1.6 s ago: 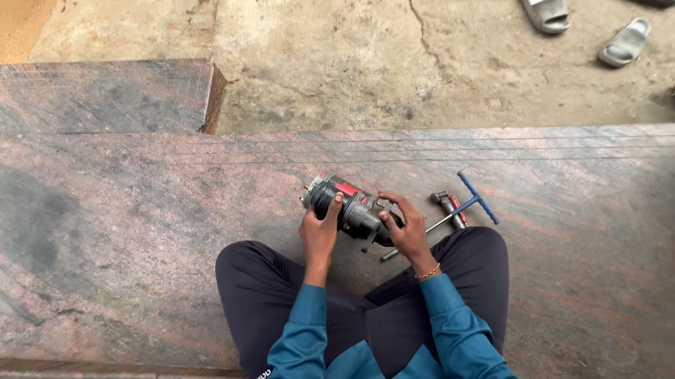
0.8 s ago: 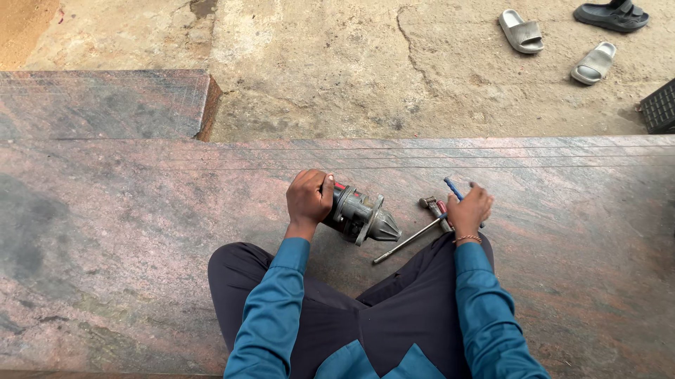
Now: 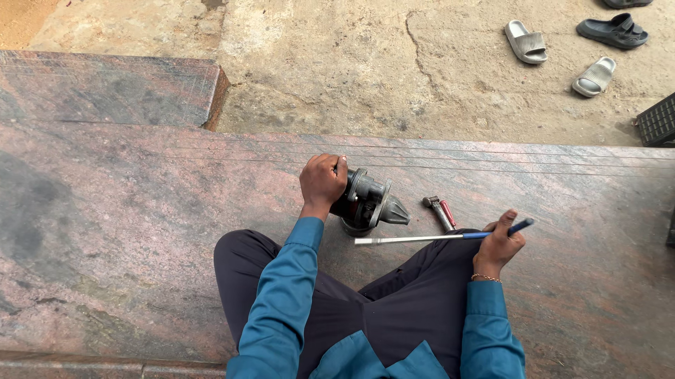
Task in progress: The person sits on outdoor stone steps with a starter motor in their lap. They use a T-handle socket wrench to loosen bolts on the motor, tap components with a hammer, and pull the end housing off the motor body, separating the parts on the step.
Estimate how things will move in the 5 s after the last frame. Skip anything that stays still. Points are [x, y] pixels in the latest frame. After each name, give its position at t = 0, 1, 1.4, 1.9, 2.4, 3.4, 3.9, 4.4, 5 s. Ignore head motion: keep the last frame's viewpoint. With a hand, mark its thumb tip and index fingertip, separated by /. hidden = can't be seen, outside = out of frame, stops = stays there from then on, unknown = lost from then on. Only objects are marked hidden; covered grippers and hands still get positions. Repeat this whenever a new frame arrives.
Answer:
blue T-handle socket wrench: [459, 236] [457, 224] [459, 227] [459, 228] [459, 229] [461, 222] [468, 218] [468, 203] [467, 204]
left hand: [342, 158]/[341, 165] [343, 161]/[341, 168] [342, 163]/[340, 170] [342, 163]/[341, 170] [342, 163]/[341, 170] [342, 160]/[340, 166] [341, 159]/[340, 166] [348, 160]/[341, 171] [381, 185]/[369, 168]
right hand: [515, 209]/[491, 233] [519, 210]/[493, 235] [520, 212]/[497, 238] [515, 212]/[494, 237] [514, 211]/[494, 237] [511, 211]/[499, 234] [524, 210]/[514, 214] [496, 188]/[520, 185] [513, 182]/[510, 196]

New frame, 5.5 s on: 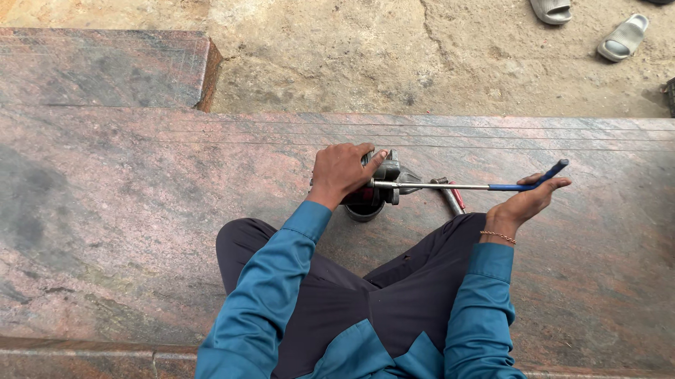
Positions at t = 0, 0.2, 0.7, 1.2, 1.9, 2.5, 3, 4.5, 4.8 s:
red and grey starter motor: [378, 178] [376, 179] [376, 182] [372, 188] [370, 188] [369, 187] [369, 188] [378, 191] [376, 194]
blue T-handle socket wrench: [480, 186] [480, 184] [481, 189] [478, 188] [482, 189] [482, 192] [478, 194] [466, 187] [466, 186]
black cylindrical solenoid: [365, 162] [364, 161] [364, 169] [364, 176] [365, 177] [366, 174] [365, 173] [367, 180] [365, 181]
left hand: [385, 155]/[371, 151] [376, 147]/[362, 156] [370, 151]/[361, 161] [360, 211]/[379, 150] [358, 193]/[360, 161] [356, 192]/[359, 160] [357, 193]/[360, 162] [382, 216]/[373, 157] [384, 176]/[374, 158]
right hand: [569, 185]/[536, 184] [570, 183]/[539, 182] [575, 190]/[546, 183] [564, 184]/[533, 183] [571, 191]/[544, 183] [566, 201]/[545, 200] [528, 197]/[552, 181] [521, 181]/[484, 196] [519, 174]/[493, 175]

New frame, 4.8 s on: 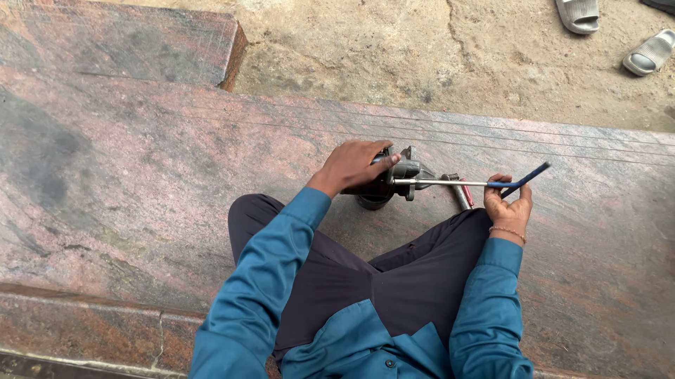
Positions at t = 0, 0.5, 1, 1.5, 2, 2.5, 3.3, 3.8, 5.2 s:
blue T-handle socket wrench: [477, 183] [479, 180] [476, 181] [480, 183] [482, 182] [486, 188] [489, 177] [488, 177] [486, 183]
black cylindrical solenoid: [378, 165] [372, 168] [373, 166] [376, 156] stops
left hand: [397, 161]/[389, 145] [398, 165]/[390, 150] [396, 164]/[388, 147] [402, 158]/[377, 153] [402, 159]/[383, 138] [402, 156]/[382, 142] stops
right hand: [532, 174]/[505, 173] [541, 172]/[520, 167] [530, 179]/[526, 177] [519, 174]/[519, 183] [560, 197]/[540, 176] [536, 192]/[519, 181] [501, 175]/[518, 157] [508, 166]/[503, 173] [497, 193]/[500, 168]

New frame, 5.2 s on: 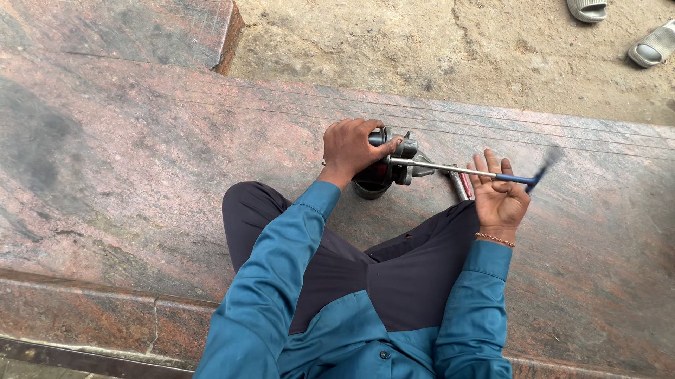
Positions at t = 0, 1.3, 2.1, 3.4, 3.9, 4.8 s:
red and grey starter motor: [385, 164] [383, 165] [388, 165] [382, 157] [381, 163] [373, 173]
blue T-handle socket wrench: [486, 174] [487, 177] [423, 197] [402, 188] [404, 192] [409, 195]
black cylindrical solenoid: [374, 139] [374, 139] [375, 140] [370, 144] [374, 151] [362, 159]
left hand: [400, 143]/[380, 131] [399, 143]/[380, 131] [399, 142]/[380, 130] [390, 160]/[393, 141] [392, 164]/[398, 149] [264, 162]/[262, 160]
right hand: [497, 184]/[501, 158] [509, 169]/[497, 166] [428, 166]/[429, 168] [397, 154]/[402, 160] [402, 157]/[405, 167] [411, 154]/[412, 164]

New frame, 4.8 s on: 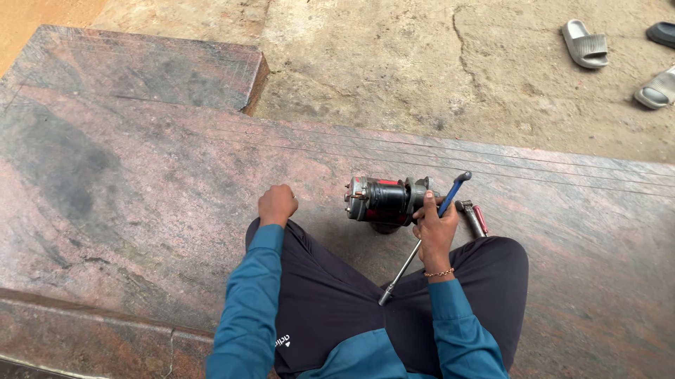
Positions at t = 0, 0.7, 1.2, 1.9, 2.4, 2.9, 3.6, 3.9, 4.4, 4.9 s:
blue T-handle socket wrench: [428, 232] [433, 227] [447, 235] [445, 232] [444, 235] [446, 235] [504, 240] [528, 243] [521, 230] [496, 223]
black cylindrical solenoid: [382, 196] [380, 197] [383, 198] [277, 170] [240, 245] hidden hidden hidden [244, 256] [244, 256]
left hand: [287, 197]/[285, 195] [357, 206]/[339, 174] [382, 217]/[368, 182] [267, 176]/[260, 166] [244, 246]/[237, 248] [260, 208]/[254, 205] [389, 204]/[396, 187] [401, 202]/[407, 169] [334, 190]/[336, 190] [347, 190]/[352, 190]
right hand: [429, 192]/[430, 202] [434, 194]/[433, 206] [452, 203]/[451, 216] [448, 204]/[447, 215] [448, 204]/[445, 213] [452, 203]/[447, 214] [547, 218]/[528, 224] [584, 244]/[559, 240] [558, 214]/[550, 220] [527, 199]/[529, 212]

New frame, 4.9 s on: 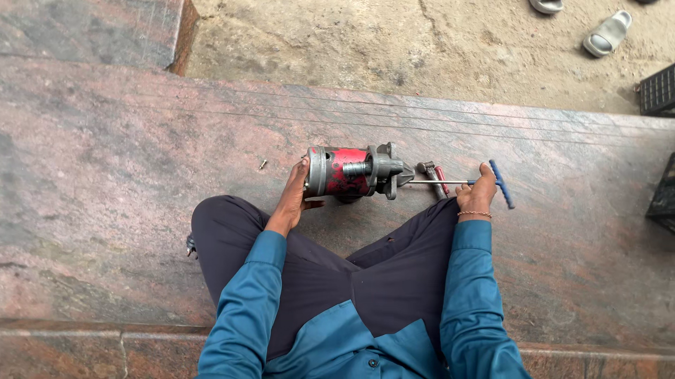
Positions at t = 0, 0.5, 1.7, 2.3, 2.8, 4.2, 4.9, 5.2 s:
red and grey starter motor: [353, 173] [355, 174] [349, 186] [353, 174] [362, 165] [354, 165] stops
blue T-handle socket wrench: [456, 182] [449, 176] [449, 176] [449, 176] [449, 176] [450, 176] [476, 124] [454, 192]
left hand: [302, 162]/[308, 159] [303, 160]/[312, 158] [365, 205]/[318, 148] [373, 186]/[329, 136] [369, 188]/[365, 121] [307, 156]/[315, 148] [311, 157]/[314, 149] [312, 158]/[315, 150]
right hand: [486, 157]/[486, 169] [407, 150]/[396, 155] [432, 167]/[387, 150] [410, 161]/[386, 145] [390, 189]/[375, 187] [432, 161]/[416, 173] [456, 162]/[441, 156] [513, 176]/[469, 144]

